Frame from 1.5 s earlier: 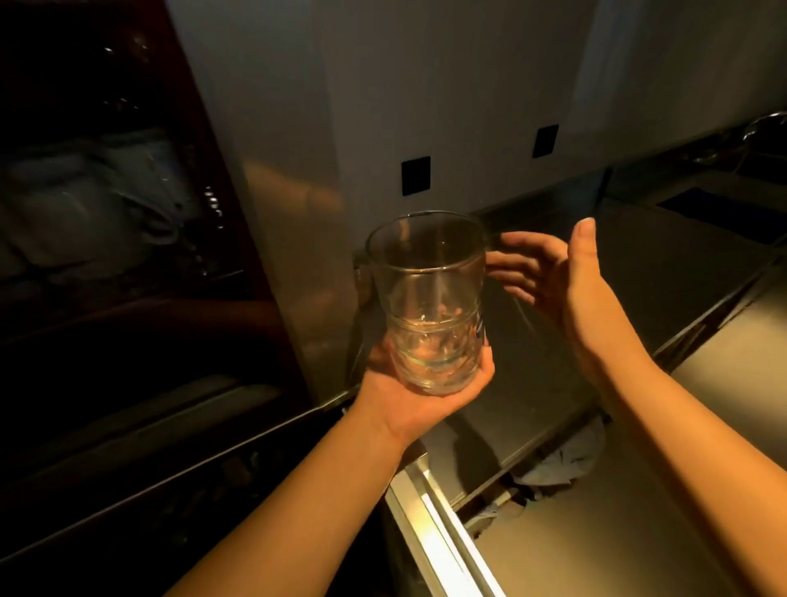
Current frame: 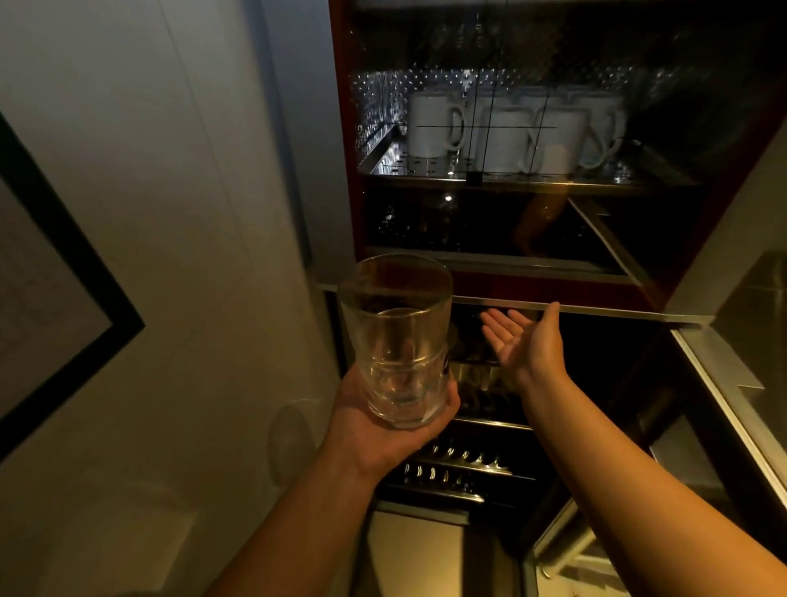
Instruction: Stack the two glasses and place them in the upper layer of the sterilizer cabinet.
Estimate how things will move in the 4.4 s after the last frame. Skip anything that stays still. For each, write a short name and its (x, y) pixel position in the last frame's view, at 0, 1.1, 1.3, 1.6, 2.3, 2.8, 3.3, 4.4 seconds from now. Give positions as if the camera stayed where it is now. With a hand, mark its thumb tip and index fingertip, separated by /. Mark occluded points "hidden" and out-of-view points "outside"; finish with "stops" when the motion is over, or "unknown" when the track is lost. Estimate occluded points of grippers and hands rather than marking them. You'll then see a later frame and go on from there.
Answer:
tall clear glass: (400, 322) (328, 337) (319, 347) (293, 369) (269, 378) (225, 393) (205, 372) (168, 350)
short clear glass: (405, 391) (335, 417) (320, 431) (301, 455) (289, 475) (248, 496) (227, 475) (194, 455)
red-trimmed glass cabinet door with control panel: (529, 135) (529, 135) (519, 121) (522, 125) (522, 95) (522, 95) (479, 62) (499, 48)
left hand: (388, 347)/(431, 345) (310, 370)/(361, 353) (296, 385)/(348, 366) (282, 415)/(336, 391) (257, 426)/(314, 415) (215, 443)/(278, 432) (191, 428)/(255, 401) (142, 414)/(223, 381)
right hand: (547, 301)/(504, 309) (513, 273)/(498, 296) (508, 273)/(494, 299) (526, 298)/(507, 326) (511, 329)/(511, 330) (279, 275)/(214, 230) (276, 266)/(220, 222) (178, 211)/(225, 203)

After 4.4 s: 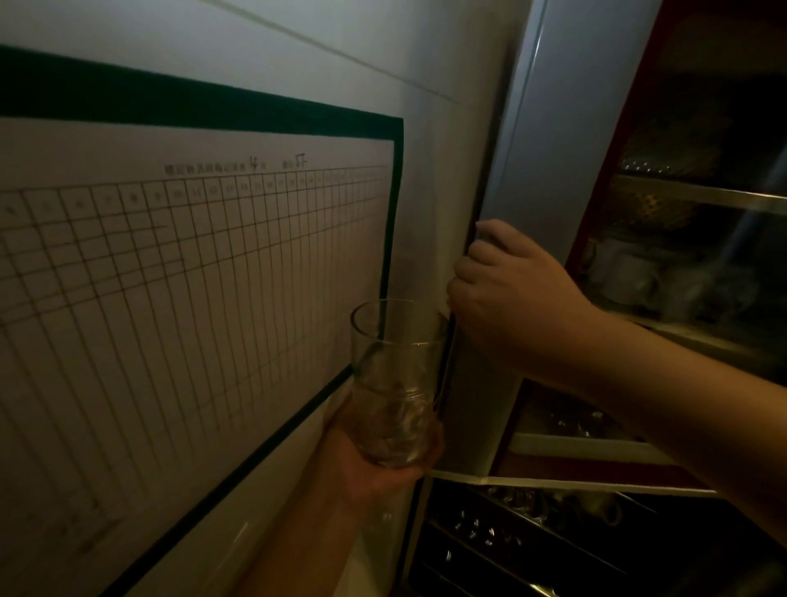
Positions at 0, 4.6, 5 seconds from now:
tall clear glass: (396, 364) (714, 236) (713, 211)
red-trimmed glass cabinet door with control panel: (652, 246) outside outside
right hand: (457, 298)/(467, 295) (685, 229)/(742, 201) (690, 205)/(740, 186)

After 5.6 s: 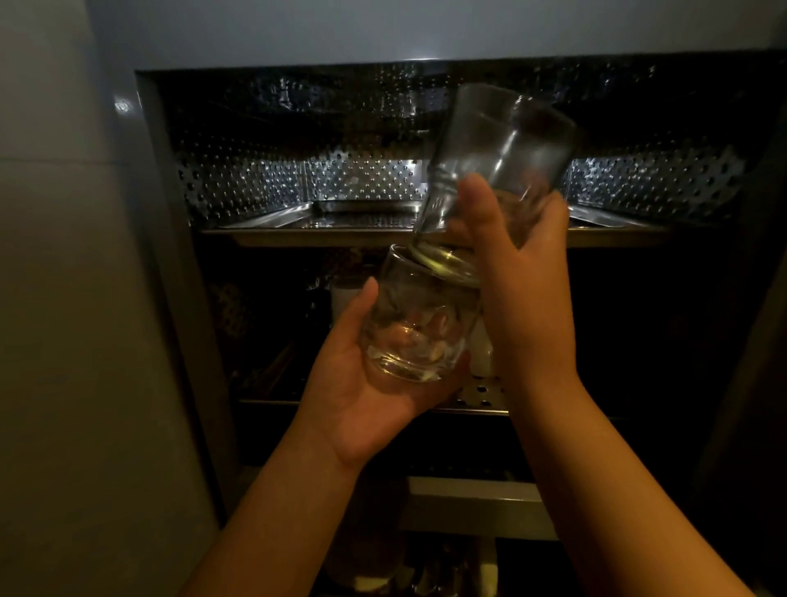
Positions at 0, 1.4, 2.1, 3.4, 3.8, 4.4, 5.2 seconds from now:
tall clear glass: (492, 182) (507, 191) (523, 188) (527, 174) (528, 164) (506, 165) (508, 181)
short clear glass: (421, 316) (377, 230) (360, 187) (382, 163) (383, 161) (387, 177) (388, 190)
left hand: (391, 277)/(445, 288) (344, 207)/(358, 200) (407, 203)/(311, 141) (418, 195)/(369, 105) (419, 195)/(393, 133) (412, 176)/(390, 130) (415, 167)/(399, 144)
right hand: (464, 179)/(498, 172) (473, 237)/(550, 194) (491, 233)/(579, 178) (526, 206)/(573, 109) (508, 199)/(543, 130) (486, 177)/(512, 113) (491, 161)/(514, 111)

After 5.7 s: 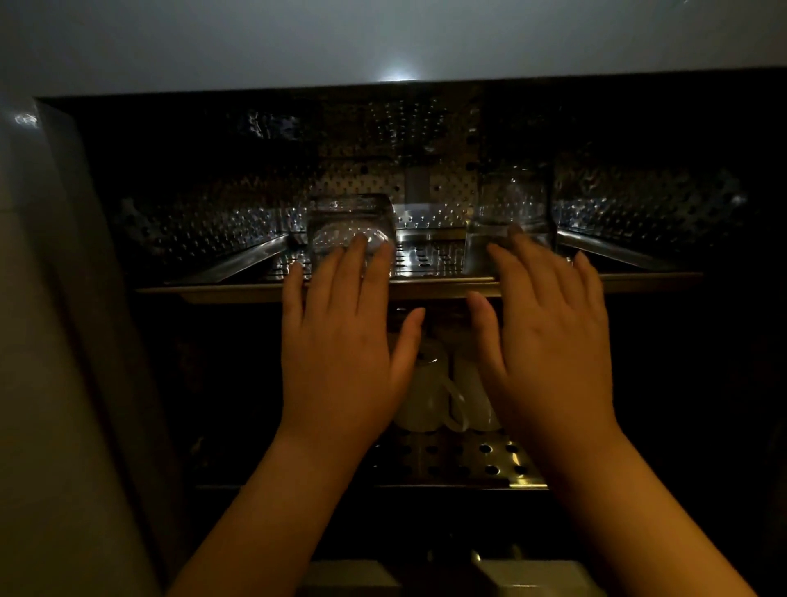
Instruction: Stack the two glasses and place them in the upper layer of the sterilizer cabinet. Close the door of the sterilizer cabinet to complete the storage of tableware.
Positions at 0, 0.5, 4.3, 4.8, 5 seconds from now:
left hand: (414, 303)/(378, 244) (489, 371)/(444, 284) unknown
right hand: (477, 289)/(499, 248) (559, 377)/(603, 295) unknown

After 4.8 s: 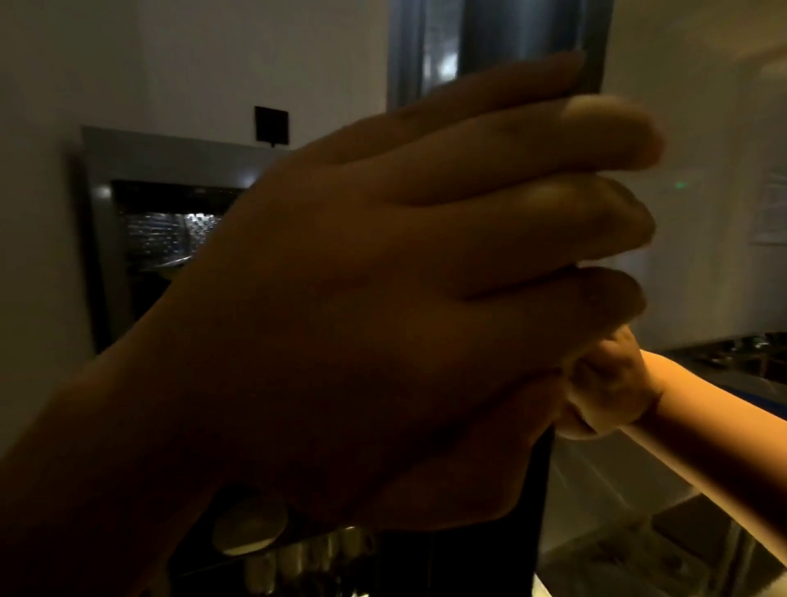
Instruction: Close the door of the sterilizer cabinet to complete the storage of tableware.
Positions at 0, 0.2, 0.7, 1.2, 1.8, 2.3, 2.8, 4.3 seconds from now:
red-trimmed glass cabinet door with control panel: hidden hidden (290, 295) (272, 297) (283, 285) (283, 286) (295, 351) (295, 351)
glass cabinet door with recessed metal handle: (465, 525) (465, 525) (465, 525) (465, 525) (465, 525) (465, 525) (465, 525) outside

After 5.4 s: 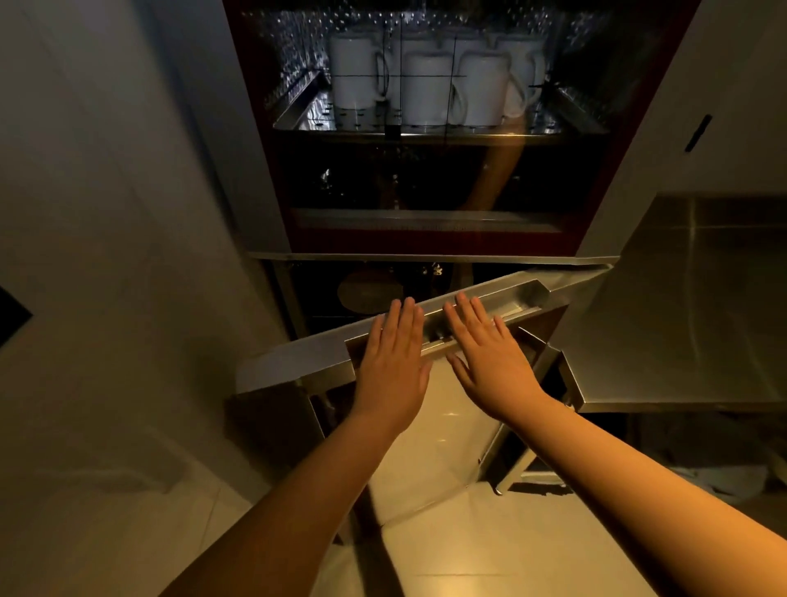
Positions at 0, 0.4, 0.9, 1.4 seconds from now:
glass cabinet door with recessed metal handle: (418, 412) (445, 353) (434, 329) (440, 327)
left hand: (433, 351)/(415, 301) (421, 334)/(404, 290) (409, 313)/(400, 271) (411, 316)/(402, 273)
right hand: (448, 352)/(450, 301) (454, 357)/(443, 302) (452, 338)/(433, 282) (439, 340)/(431, 285)

